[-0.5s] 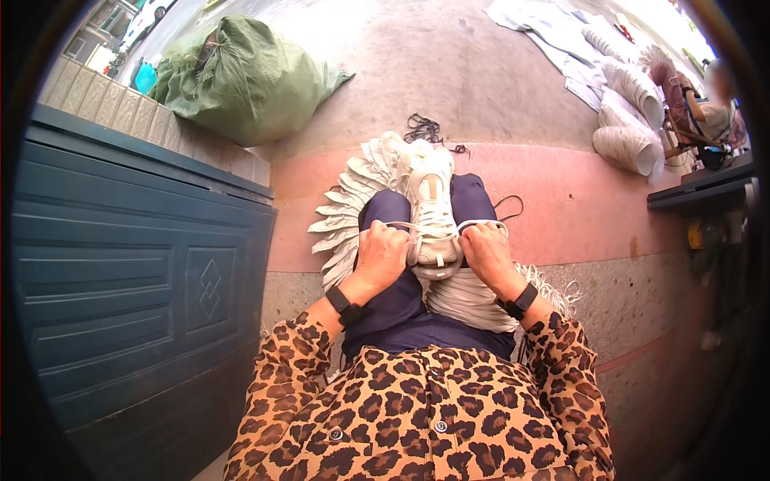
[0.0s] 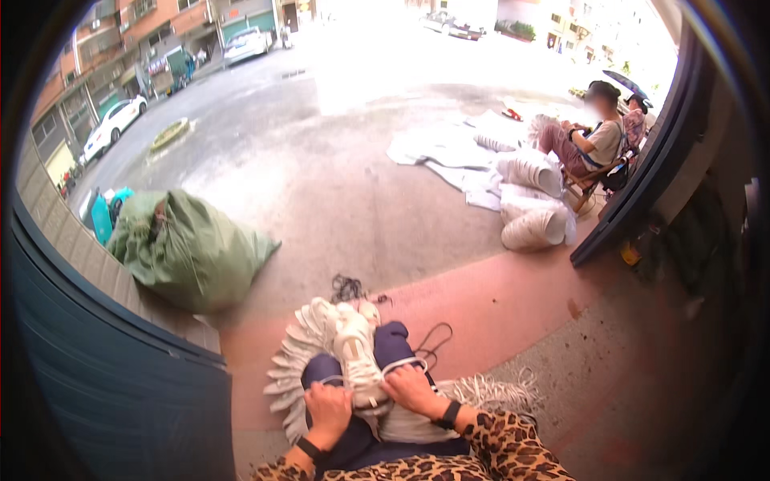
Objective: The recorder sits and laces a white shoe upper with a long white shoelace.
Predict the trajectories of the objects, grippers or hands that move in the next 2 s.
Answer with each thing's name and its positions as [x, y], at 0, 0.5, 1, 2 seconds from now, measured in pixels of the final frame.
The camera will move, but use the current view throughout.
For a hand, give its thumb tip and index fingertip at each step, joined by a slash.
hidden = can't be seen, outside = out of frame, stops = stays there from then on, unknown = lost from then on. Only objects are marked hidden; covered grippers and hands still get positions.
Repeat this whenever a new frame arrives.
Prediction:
white shoe upper: [360, 367] [357, 361] [357, 358] [389, 353]
long white shoelace: [363, 379] [361, 376] [358, 368] [407, 375]
left hand: [352, 395]/[343, 396] [357, 399]/[353, 397] [364, 379]/[360, 375] [320, 457]/[314, 456]
right hand: [383, 386]/[391, 382] [377, 395]/[380, 392] [367, 379]/[368, 375] [424, 349]/[424, 339]

